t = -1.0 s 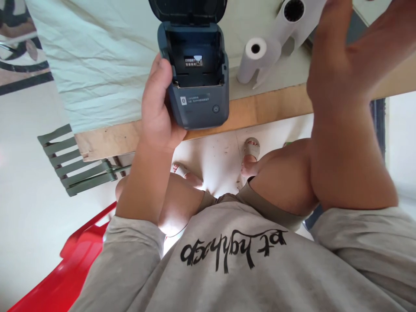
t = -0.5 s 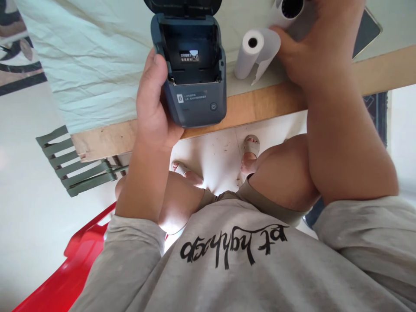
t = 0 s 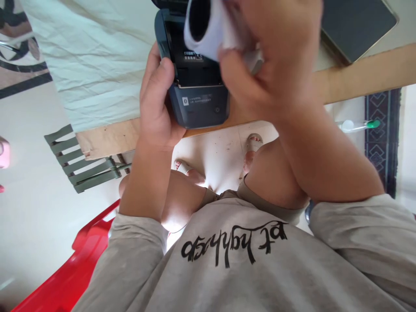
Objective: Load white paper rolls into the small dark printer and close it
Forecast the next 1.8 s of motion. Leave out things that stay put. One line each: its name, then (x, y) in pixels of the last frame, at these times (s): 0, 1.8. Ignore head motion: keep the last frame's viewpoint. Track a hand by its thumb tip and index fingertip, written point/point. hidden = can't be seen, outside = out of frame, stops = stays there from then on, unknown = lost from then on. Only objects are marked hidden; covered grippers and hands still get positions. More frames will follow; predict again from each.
left hand: (169, 56)/(180, 38) (205, 104)/(186, 52)

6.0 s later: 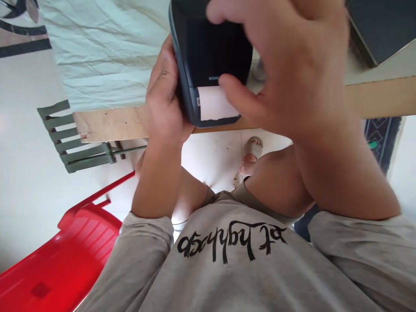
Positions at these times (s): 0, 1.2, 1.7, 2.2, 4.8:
white paper roll with wide core: (216, 102) (216, 66) (306, 44) (410, 19) hidden
white paper roll with narrow core: (259, 69) (259, 69) (259, 69) (259, 69) (230, 30)
left hand: (166, 45)/(195, 45) (187, 50)/(201, 39) unknown
right hand: (267, 58)/(220, 13) (242, 26)/(216, 26) unknown

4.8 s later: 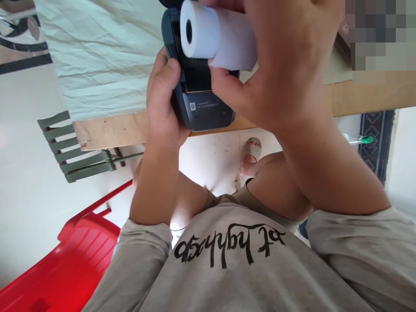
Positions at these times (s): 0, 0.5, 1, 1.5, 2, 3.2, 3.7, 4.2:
white paper roll with narrow core: (218, 36) (204, 56) (201, 55) (207, 52) (208, 58) (209, 86) (214, 112) (208, 107)
left hand: (174, 57)/(190, 51) (175, 56)/(192, 55) (204, 84)/(192, 55) (193, 74)/(193, 47) (190, 68)/(200, 52) (213, 104)/(189, 44) (202, 88)/(190, 52) (161, 54)/(193, 54)
right hand: (229, 54)/outside (213, 66)/(203, 55) (216, 79)/(211, 79) (223, 76)/(217, 34) (219, 74)/(210, 58) (269, 3)/outside (226, 78)/(218, 13) (219, 76)/(221, 7)

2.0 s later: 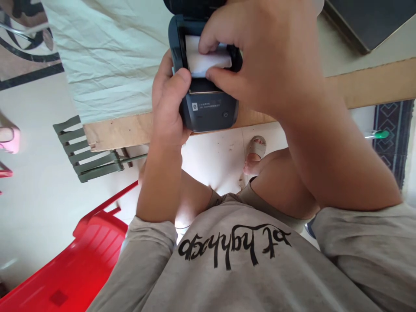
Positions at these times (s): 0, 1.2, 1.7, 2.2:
white paper roll with narrow core: (207, 56) (209, 84) (214, 109) (209, 105)
left hand: (186, 66)/(197, 50) (211, 101)/(186, 43) (199, 85)/(187, 51) (160, 54)/(190, 52)
right hand: (217, 71)/(208, 56) outside (222, 74)/(215, 10) (217, 73)/(217, 4)

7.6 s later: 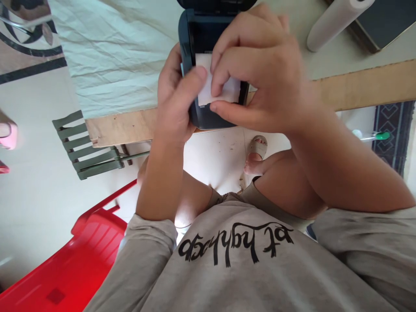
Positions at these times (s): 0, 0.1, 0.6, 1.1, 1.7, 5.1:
white paper roll with wide core: (213, 78) (209, 73) (221, 75) (222, 80) (225, 108) hidden
left hand: (210, 74)/(206, 58) (217, 90)/(201, 42) (219, 102)/(195, 26) (219, 98)/(195, 29) (206, 79)/(194, 40) (143, 50)/(174, 14)
right hand: (216, 100)/(218, 90) (221, 99)/(223, 81) (241, 84)/(237, 25) outside (229, 86)/outside unknown

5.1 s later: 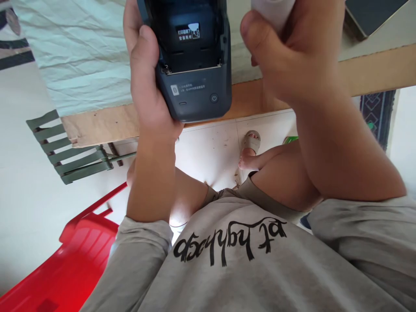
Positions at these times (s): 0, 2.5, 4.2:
small dark printer: (191, 54) (199, 57) (202, 51)
white paper roll with narrow core: hidden (210, 58) (218, 97)
left hand: (117, 34)/outside (207, 100)/(181, 2) (197, 73)/(184, 18)

